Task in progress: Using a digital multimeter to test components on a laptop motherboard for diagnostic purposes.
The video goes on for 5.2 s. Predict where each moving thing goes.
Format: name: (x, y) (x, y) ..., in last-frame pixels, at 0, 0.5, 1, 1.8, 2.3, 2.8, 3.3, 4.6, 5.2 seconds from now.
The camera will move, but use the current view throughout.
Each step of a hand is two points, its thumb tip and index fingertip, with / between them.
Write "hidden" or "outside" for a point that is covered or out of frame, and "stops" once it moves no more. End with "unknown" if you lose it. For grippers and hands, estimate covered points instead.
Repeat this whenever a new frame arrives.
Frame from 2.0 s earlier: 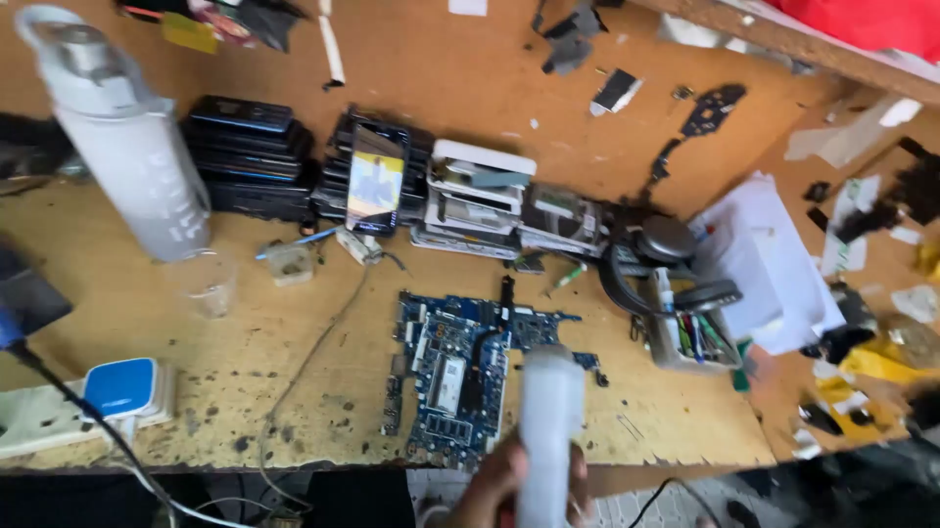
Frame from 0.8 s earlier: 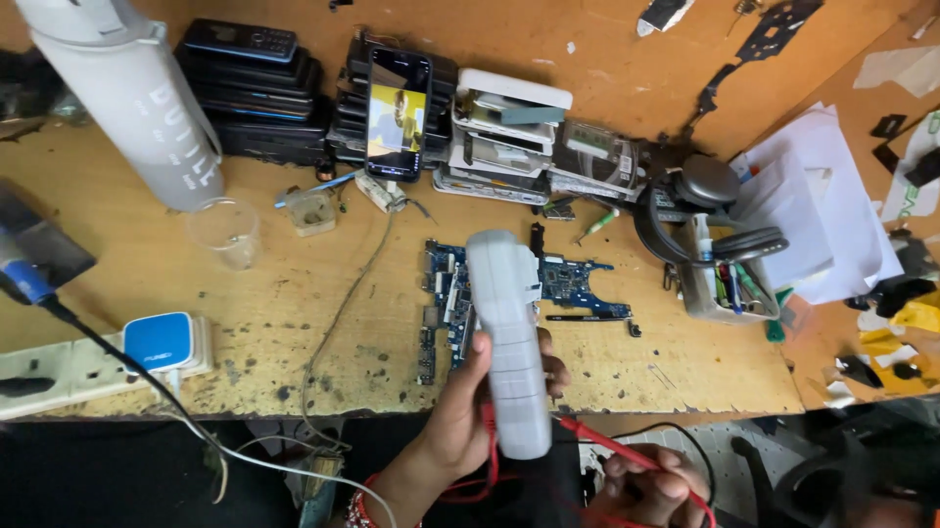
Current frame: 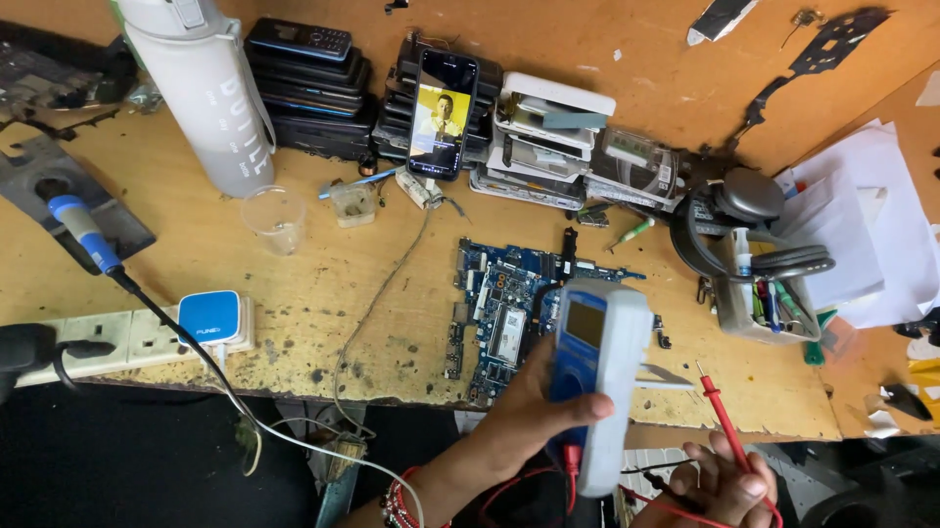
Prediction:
blue and grey digital multimeter: (598, 381) (489, 271) (475, 262) (474, 276) (477, 272) (463, 272) (459, 272) (514, 322) (473, 278)
red test probe with lead: (726, 422) (662, 429) (638, 439) (623, 406) (610, 455) (625, 455) (477, 310) (510, 389) (584, 438)
left hand: (602, 409)/(599, 343) (503, 297)/(452, 242) (486, 295)/(428, 239) (623, 434)/(639, 383) (539, 327)/(515, 312) (462, 286)/(425, 250) (438, 265)/(445, 242) (487, 320)/(496, 281) (442, 282)/(452, 254)
right hand: (761, 478)/(750, 453) (710, 469)/(684, 445) (691, 462)/(668, 447) (675, 448)/(657, 407) (669, 452)/(623, 446) (592, 430)/(588, 421) (451, 301)/(460, 295) (501, 362)/(497, 347) (556, 413)/(545, 405)

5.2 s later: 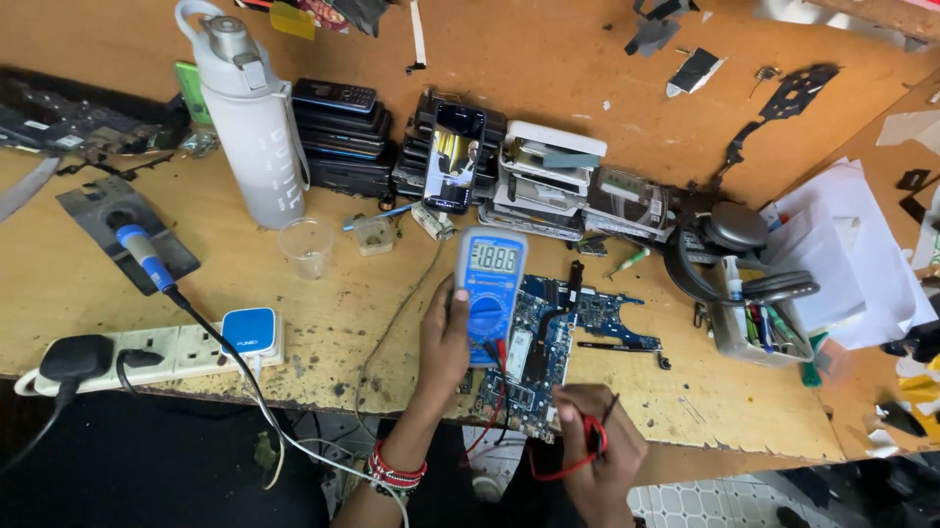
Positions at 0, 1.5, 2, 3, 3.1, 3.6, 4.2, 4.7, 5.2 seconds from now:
blue and grey digital multimeter: (488, 293) (465, 288) stops
red test probe with lead: (590, 428) (591, 395) (582, 390) (669, 476) (679, 473) (636, 463) (639, 466) (652, 467) (692, 486)
black test probe with lead: (605, 418) (636, 434) (633, 450) (637, 398) (585, 368) (549, 368) (565, 405) (566, 431) hidden
left hand: (461, 294)/(469, 273) (585, 392)/(587, 394) (574, 394)/(589, 378) (632, 438)/(653, 423) (594, 397)/(601, 381) (544, 380)/(560, 356) (573, 420)/(580, 417) (568, 441)/(580, 441) (685, 521)/(689, 481)
right hand: (564, 405)/(555, 401) (624, 417)/(622, 375) (612, 441)/(617, 414) (670, 478)/(664, 448) (695, 485)/(679, 467) (614, 442)/(610, 431) (618, 444)/(612, 436) (634, 447)/(619, 438) (732, 472)/(693, 450)

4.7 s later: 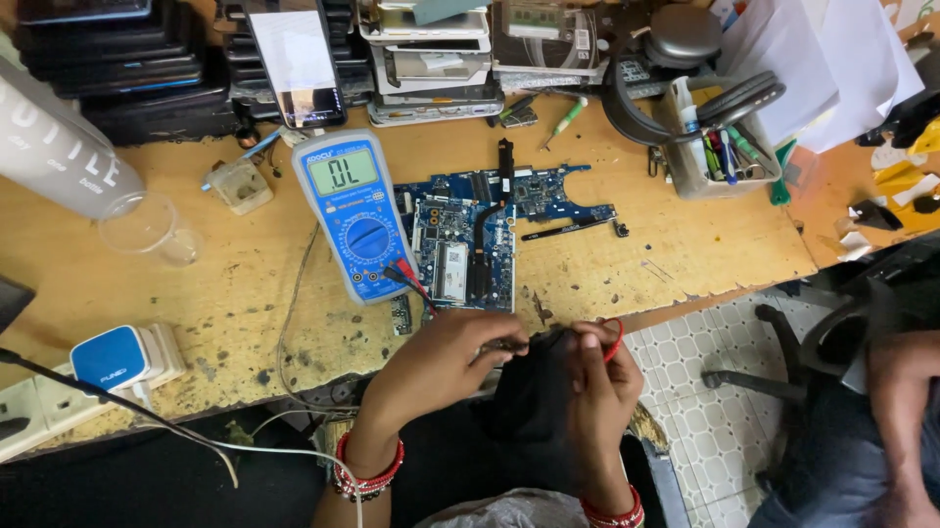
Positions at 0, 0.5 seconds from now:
red test probe with lead: (609, 349) (652, 356)
left hand: (511, 356)/(524, 352) (627, 438)/(626, 393)
right hand: (588, 334)/(572, 329) (692, 331)/(649, 320)

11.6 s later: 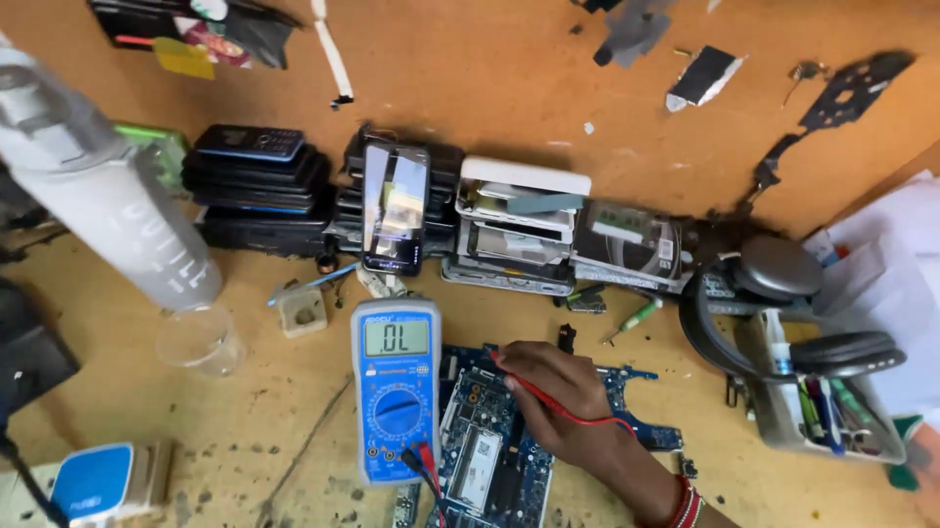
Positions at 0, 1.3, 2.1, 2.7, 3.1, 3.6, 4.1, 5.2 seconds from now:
red test probe with lead: (532, 390) (528, 386) (523, 380) (521, 385) (520, 384) (516, 387) (515, 392) (503, 433)
right hand: (508, 378)/(497, 364) (494, 383)/(487, 374) (496, 382)/(495, 375) (492, 388)/(496, 392) (492, 385)/(497, 388) (487, 386)/(495, 390) (486, 391)/(491, 395) (472, 426)/(476, 429)

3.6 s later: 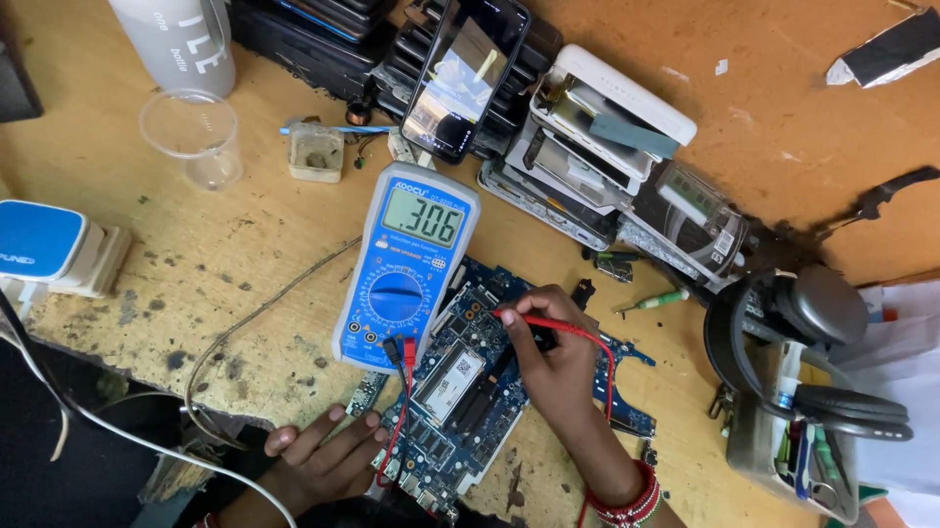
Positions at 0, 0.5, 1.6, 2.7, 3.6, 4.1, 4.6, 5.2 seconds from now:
red test probe with lead: (536, 320) (533, 324) (509, 360) (537, 312) (532, 318) stops
right hand: (506, 308)/(511, 315) (502, 313)/(505, 318) (480, 341)/(481, 345) (509, 307)/(513, 304) (498, 312)/(503, 314) stops

